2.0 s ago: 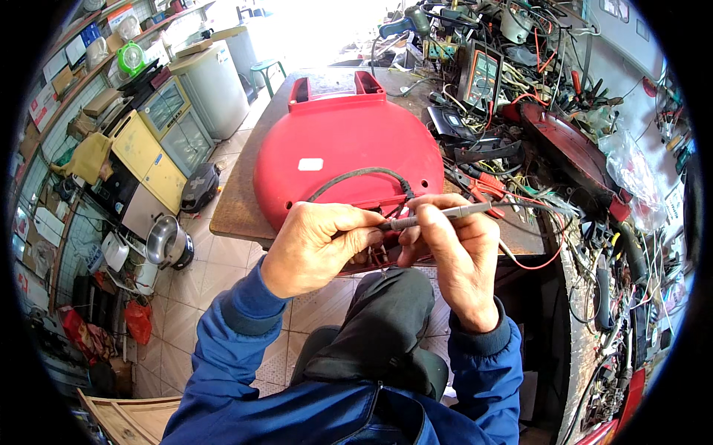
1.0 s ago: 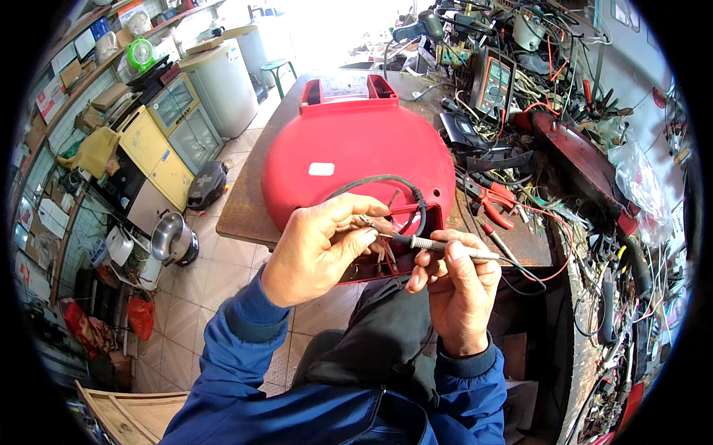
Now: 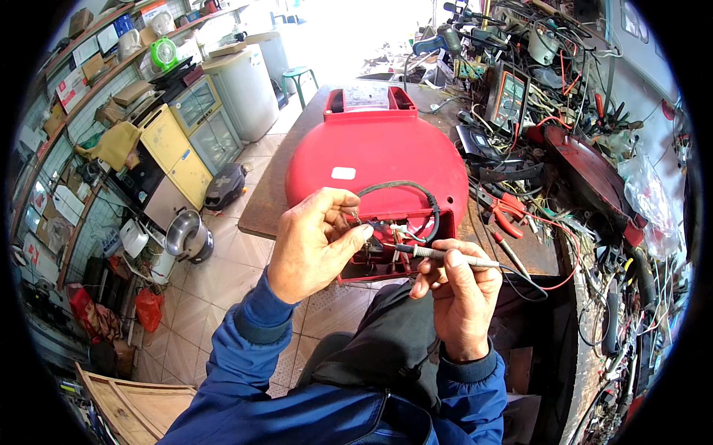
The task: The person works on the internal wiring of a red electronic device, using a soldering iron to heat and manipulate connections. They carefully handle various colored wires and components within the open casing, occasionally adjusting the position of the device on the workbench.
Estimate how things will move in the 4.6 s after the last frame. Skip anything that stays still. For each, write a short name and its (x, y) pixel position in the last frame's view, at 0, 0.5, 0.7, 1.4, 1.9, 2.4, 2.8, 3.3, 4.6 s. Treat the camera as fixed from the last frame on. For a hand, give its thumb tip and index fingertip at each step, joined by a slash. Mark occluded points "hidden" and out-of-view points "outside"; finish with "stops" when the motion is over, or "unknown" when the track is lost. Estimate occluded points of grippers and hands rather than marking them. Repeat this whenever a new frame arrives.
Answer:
grey multimeter probe with black lead: (446, 256) (448, 253) (443, 245) (430, 208) (377, 202) (427, 223) (411, 223) (421, 222) (429, 220)
multimeter probe with red lead: (507, 248) (507, 248) (507, 248) (507, 248) (507, 248) (507, 248) (507, 248) (507, 248) (419, 323)
small black rocker switch: hidden hidden hidden hidden (408, 372) (408, 377) (377, 352) hidden hidden
left hand: (364, 232)/(358, 210) (378, 245)/(384, 229) (380, 247)/(392, 231) (371, 216)/(378, 210) (333, 205)/(345, 190) (353, 222)/(360, 215) (352, 221)/(359, 218) (353, 221)/(364, 216) (360, 221)/(369, 215)
right hand: (453, 254)/(435, 242) (455, 251)/(437, 239) (450, 243)/(432, 233) (475, 262)/(459, 255) (413, 377)/(416, 375) (403, 388)/(413, 373) (376, 365)/(393, 358) (519, 272)/(535, 255) (424, 302)/(410, 288)

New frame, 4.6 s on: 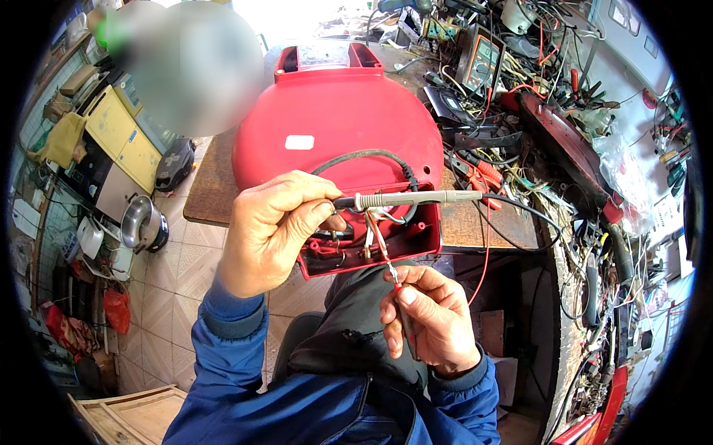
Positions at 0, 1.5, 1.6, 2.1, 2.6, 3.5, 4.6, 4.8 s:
grey multimeter probe with black lead: (412, 198) (396, 194) (397, 189) (408, 184) (405, 175) (401, 175) stops
multimeter probe with red lead: (405, 317) (394, 297) (399, 299) (407, 306) (447, 287) (430, 234) (416, 254) (411, 245)
left hand: (326, 203)/(338, 194) (313, 196)/(326, 196) (318, 195)/(330, 192) (322, 196)/(335, 187) (323, 192)/(336, 185) (322, 188)/(335, 185) stops
right hand: (407, 291)/(389, 274) (387, 287)/(373, 268) (391, 287)/(380, 269) (401, 287)/(388, 271) (438, 271)/(434, 234) (399, 202)/(374, 198) (390, 234)/(359, 211) (389, 237)/(359, 218)

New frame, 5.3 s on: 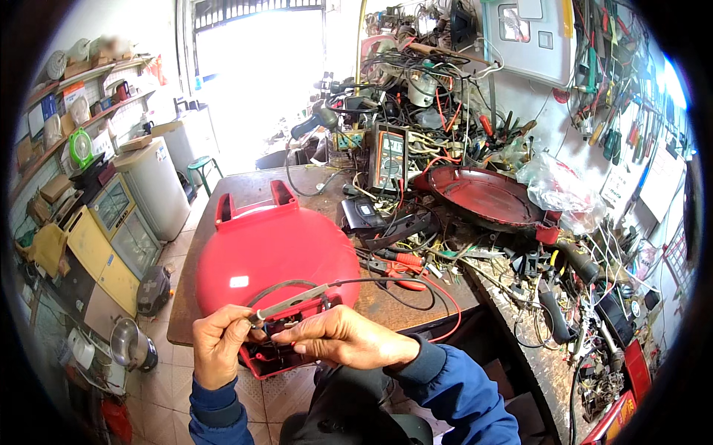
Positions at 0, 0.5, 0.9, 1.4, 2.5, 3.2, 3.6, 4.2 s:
grey multimeter probe with black lead: (291, 301) (303, 293) (303, 295) (303, 297) (300, 294) (300, 297) (288, 303) (282, 301)
multimeter probe with red lead: (306, 352) (322, 342) (323, 337) (322, 335) (339, 328) (333, 328) (318, 333) (319, 333)
right hand: (296, 351)/(272, 339) (304, 338)/(287, 326) (306, 330)/(290, 317) (309, 329)/(291, 313) (319, 308)/(308, 296) (315, 312)/(303, 301) (308, 318)/(291, 303) (305, 320)/(285, 303)

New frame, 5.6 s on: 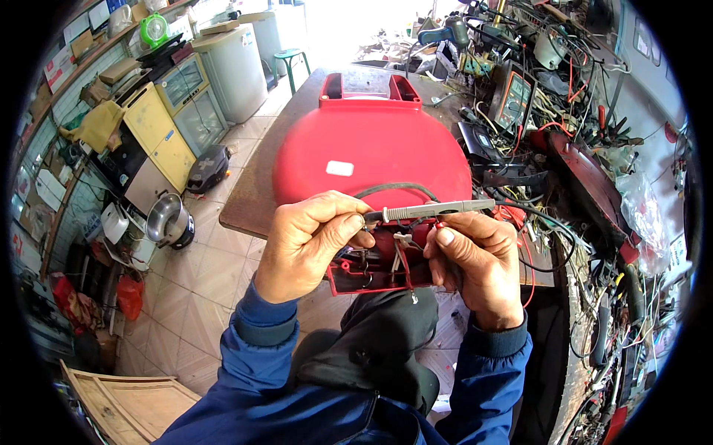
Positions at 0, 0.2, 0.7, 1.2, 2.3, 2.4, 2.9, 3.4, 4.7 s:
grey multimeter probe with black lead: (432, 209) (433, 211) (433, 214) (432, 212) (433, 212) (433, 212) (434, 217) (435, 242) (449, 221)
multimeter probe with red lead: (453, 259) (453, 259) (451, 258) (450, 260) (452, 261) (452, 261) (503, 192) (471, 225) (471, 225)
left hand: (357, 216)/(369, 209) (359, 218)/(371, 211) (356, 219)/(369, 213) (355, 218)/(368, 215) (356, 217)/(368, 210) (356, 218)/(368, 210) (358, 221)/(369, 215) (364, 233)/(374, 226) (350, 212)/(361, 200)
right hand: (443, 232)/(428, 224) (442, 231)/(428, 223) (443, 232)/(429, 227) (442, 232)/(429, 226) (444, 233)/(429, 227) (444, 233)/(429, 226) (509, 189)/(514, 166) (467, 260)/(471, 245) (386, 386)/(394, 383)

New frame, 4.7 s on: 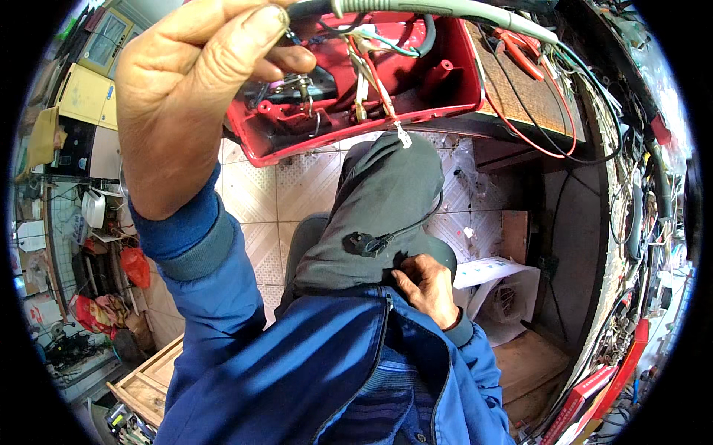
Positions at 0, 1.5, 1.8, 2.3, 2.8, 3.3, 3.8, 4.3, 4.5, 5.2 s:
grey multimeter probe with black lead: (440, 7) (410, 99) (404, 95) (384, 91) (429, 74) (450, 101) (448, 101) (451, 100) stops
small black rocker switch: (401, 263) (520, 58) (543, 92) (562, 140) (455, 204) (426, 146) (421, 137) (419, 138) (423, 138) (428, 143)
left hand: (249, 21)/(275, 8) (294, 72)/(294, 65) (294, 66)/(299, 64) (279, 65)/(286, 65) (303, 59)/(313, 52) (341, 88)/(350, 71) (334, 81)/(344, 67) (338, 83)/(344, 70) stops
right hand: (396, 275)/(404, 268) (512, 72)/(531, 57) (534, 103)/(554, 88) (574, 156)/(567, 135) (452, 222)/(461, 193) (424, 161)/(435, 138) (417, 154)/(429, 133) (420, 155)/(430, 135) (427, 147)/(435, 128) (411, 156)/(431, 142)

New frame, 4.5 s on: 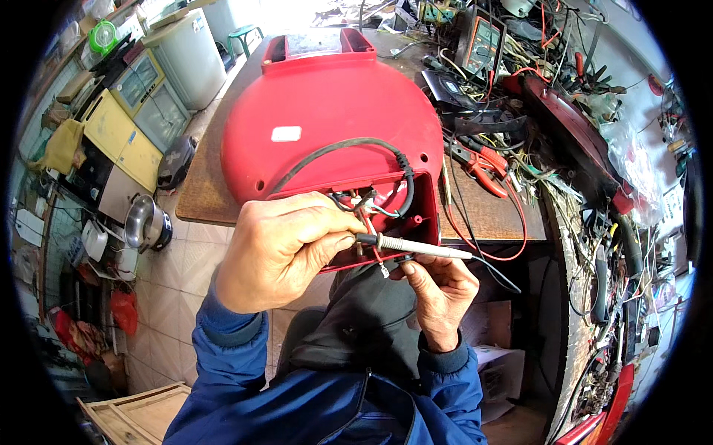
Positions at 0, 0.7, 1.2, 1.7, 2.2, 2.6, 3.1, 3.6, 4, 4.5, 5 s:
grey multimeter probe with black lead: (416, 247) (416, 247) (414, 247) (415, 247) (415, 246) (426, 246) (417, 242) (411, 237) (412, 234) (413, 233) (482, 180)
small black rocker switch: (403, 259) (407, 263) (410, 266) (411, 261) (407, 244) (416, 237) (406, 231) stops
left hand: (350, 237)/(354, 225) (348, 238)/(355, 225) (352, 241)/(355, 226) (352, 242)/(355, 225) (360, 246)/(365, 228) (370, 250)/(377, 234) (365, 247)/(374, 230) (357, 244)/(371, 223) (353, 239)/(371, 220) (356, 239)/(375, 201) (344, 228)/(350, 207)
right hand: (406, 266)/(412, 252) (394, 272)/(409, 262) (394, 266)/(417, 257) (394, 266)/(414, 263) (410, 267)/(414, 261) (418, 258)/(423, 249) (421, 253)/(422, 229) (419, 247)/(418, 226) (420, 246)/(419, 224) (421, 242)/(423, 226) (480, 188)/(487, 177)

